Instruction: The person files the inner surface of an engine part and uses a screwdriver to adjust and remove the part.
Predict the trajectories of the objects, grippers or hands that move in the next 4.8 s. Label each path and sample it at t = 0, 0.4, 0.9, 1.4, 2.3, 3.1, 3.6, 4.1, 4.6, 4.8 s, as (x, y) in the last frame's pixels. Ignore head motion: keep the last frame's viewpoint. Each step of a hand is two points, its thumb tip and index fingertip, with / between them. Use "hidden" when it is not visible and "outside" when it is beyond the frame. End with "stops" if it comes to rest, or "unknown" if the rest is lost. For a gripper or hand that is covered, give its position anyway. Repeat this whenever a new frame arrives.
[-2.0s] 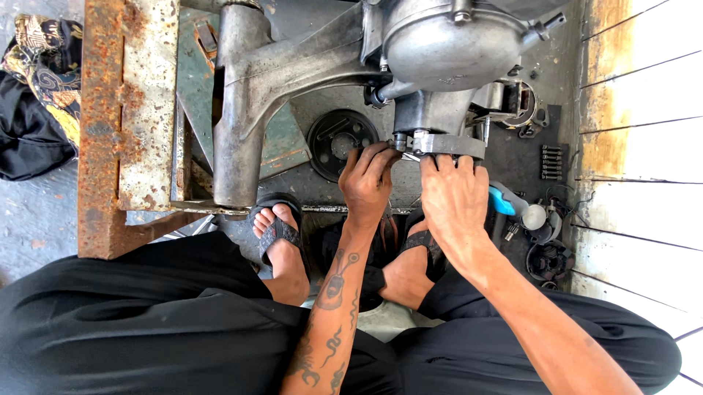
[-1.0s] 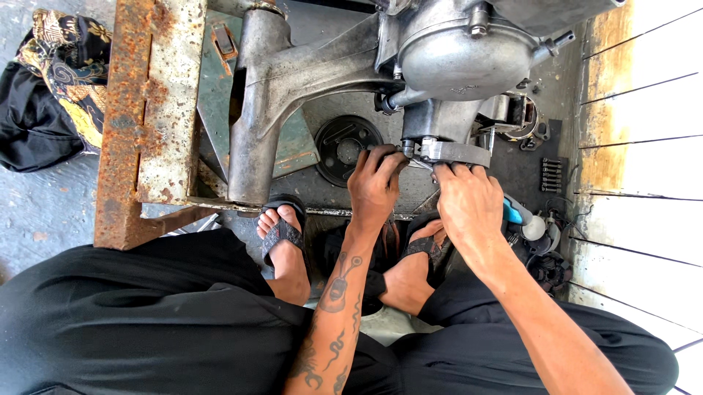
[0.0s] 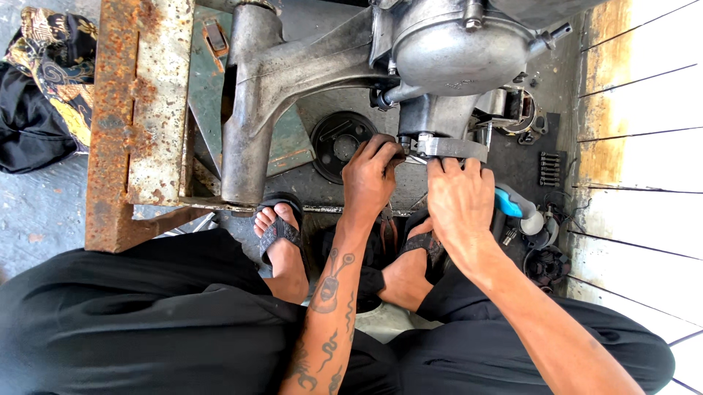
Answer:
blue-handled screwdriver: (501, 200) (496, 197) (483, 212) (477, 231) (497, 202) (496, 199) (489, 202) (491, 205) (494, 211) (498, 216)
left hand: (402, 156)/(400, 156) (402, 156)/(401, 158) (401, 155)/(406, 158) (405, 154)/(399, 155) (403, 154)/(397, 155) (395, 150)/(398, 152) (394, 149)/(398, 150) (410, 170)/(416, 183) (418, 162)/(419, 177) (415, 159)/(417, 171)

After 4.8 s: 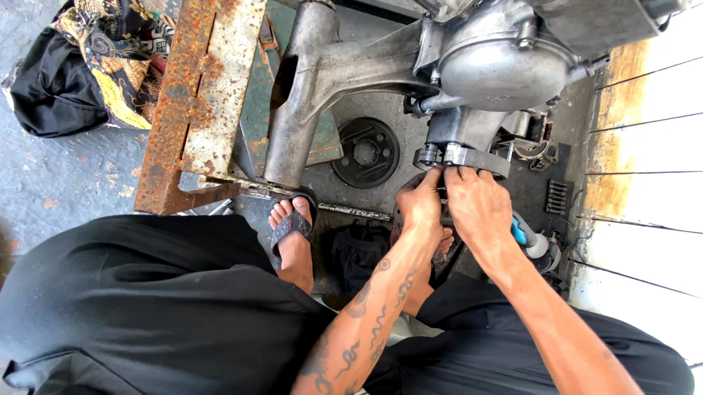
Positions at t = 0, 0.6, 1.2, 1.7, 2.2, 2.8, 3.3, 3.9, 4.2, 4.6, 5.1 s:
blue-handled screwdriver: (516, 229) (490, 196) (495, 181) (487, 191) (495, 190) (494, 192) (494, 189) stops
left hand: (441, 167)/(441, 178) (441, 166)/(443, 177) (422, 158)/(425, 157) (427, 167)/(426, 162) (422, 168)/(424, 158) (430, 182)/(431, 163) (428, 179)/(431, 164) (425, 174)/(428, 161) (425, 174)/(430, 161) (424, 173)/(429, 162) (424, 168)/(418, 162)
right hand: (455, 183)/(454, 176) (494, 216)/(501, 191) (498, 196)/(505, 172) (487, 204)/(505, 184) (500, 205)/(515, 183) (498, 207)/(513, 184) (499, 203)/(513, 182) (502, 202)/(516, 180) stops

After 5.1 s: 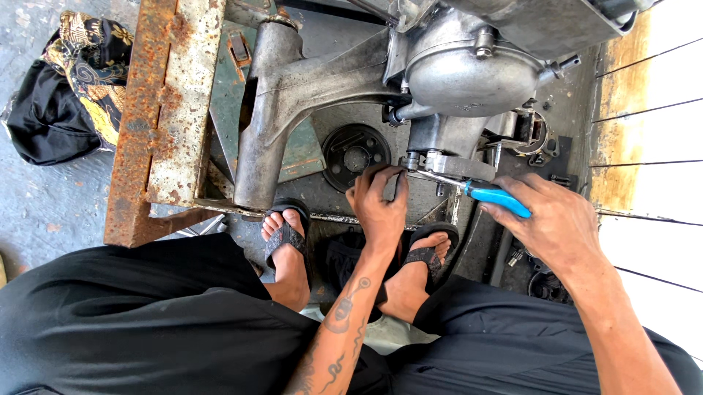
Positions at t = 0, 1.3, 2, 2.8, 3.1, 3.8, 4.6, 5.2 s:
blue-handled screwdriver: (481, 193) (473, 174) (478, 188) (495, 258) (526, 245) (506, 259) (609, 304) (609, 304)
left hand: (406, 176)/(400, 171) (407, 168)/(407, 166) (408, 171)/(406, 167) (405, 171)/(401, 180) (461, 222)/(453, 220) (484, 239)/(480, 239) (438, 220)/(422, 218) (445, 172)/(450, 154)
right hand: (489, 207)/(498, 183) (477, 198)/(495, 174) (474, 199)/(487, 196) (468, 261)/(472, 256) (491, 249)/(491, 246) (471, 268)/(483, 276) (531, 209)/(546, 190) (477, 177)/(478, 158)

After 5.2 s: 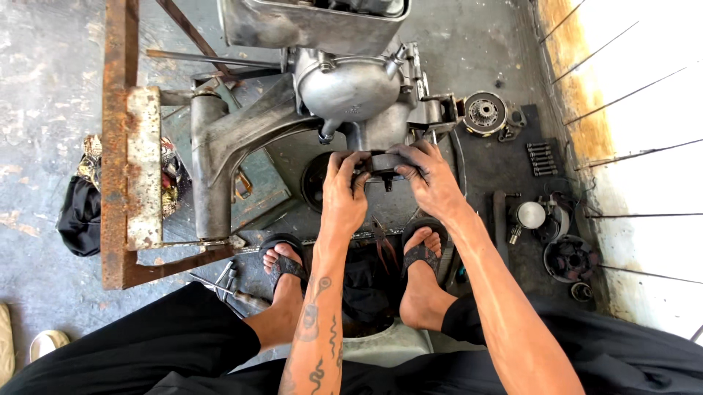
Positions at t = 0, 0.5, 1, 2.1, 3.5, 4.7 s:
blue-handled screwdriver: (475, 235) (475, 235) (475, 235) (475, 235) (505, 182) (450, 179)
red-handled pliers: (383, 244) (383, 244) (383, 244) (416, 213) (451, 181) (451, 181)
left hand: (367, 169)/(365, 153) (366, 164)/(363, 152) (366, 166)/(365, 152) (428, 195)/(415, 211) (411, 187)/(418, 185) (410, 174)/(412, 175)
right hand: (394, 165)/(391, 149) (397, 163)/(396, 146) (438, 160)/(441, 150) (409, 214)/(433, 204) (498, 220)/(505, 202) (436, 194)/(448, 190)

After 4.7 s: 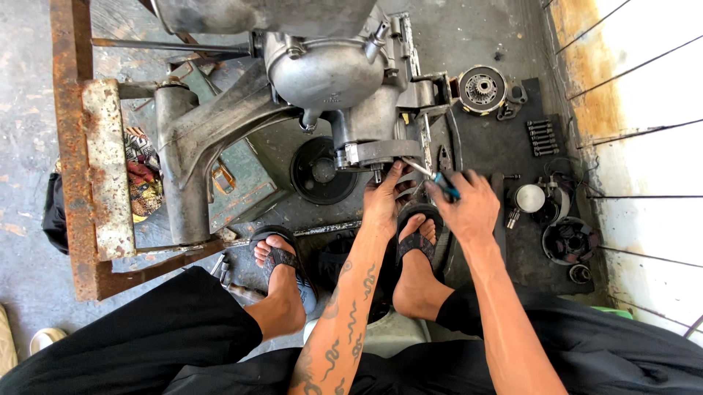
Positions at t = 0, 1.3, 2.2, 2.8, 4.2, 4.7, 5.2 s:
blue-handled screwdriver: (440, 181) (438, 163) (418, 187) (414, 177) (437, 180) (437, 174) (428, 161)
curved metal brake shoe: (387, 150) (404, 147) (387, 152) stops
left hand: (402, 165)/(405, 165) (383, 127)/(385, 141) (365, 189)/(371, 191) (386, 168)/(384, 172) (407, 191)/(405, 185) (399, 175)/(399, 167) (399, 166)/(388, 177)
right hand: (430, 185)/(443, 179) (425, 169)/(445, 168) (408, 187)/(429, 197) (401, 177)/(420, 187) (423, 181)/(445, 191) (420, 179)/(447, 195) (408, 168)/(432, 164)

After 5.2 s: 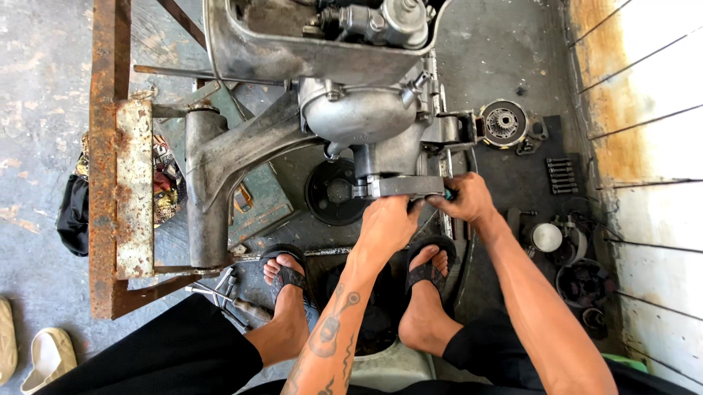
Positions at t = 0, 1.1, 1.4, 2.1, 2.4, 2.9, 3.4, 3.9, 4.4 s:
blue-handled screwdriver: (447, 194) (461, 225) (460, 238) stops
curved metal brake shoe: (409, 185) (409, 185) (409, 185) (399, 189) (416, 205) (509, 194) (524, 181) (520, 168) (521, 175)
curved metal brake shoe: hidden hidden hidden (367, 206) (369, 217) (416, 266) (492, 216) (484, 192) (480, 193)
left hand: (419, 200)/(407, 210) (356, 208)/(326, 175) (353, 200)/(350, 181) (349, 203)/(349, 186) (347, 215)/(351, 197) (406, 252)/(407, 237) (482, 188)/(476, 178) (487, 176)/(472, 167) (478, 224)/(485, 216)
right hand: (426, 200)/(450, 197) (452, 226)/(469, 225) (481, 199)/(484, 186) (407, 195)/(405, 179) (426, 207)/(422, 193) (517, 209)/(520, 199) (522, 193)/(541, 191) (519, 181)/(519, 179) (485, 254)/(499, 267)

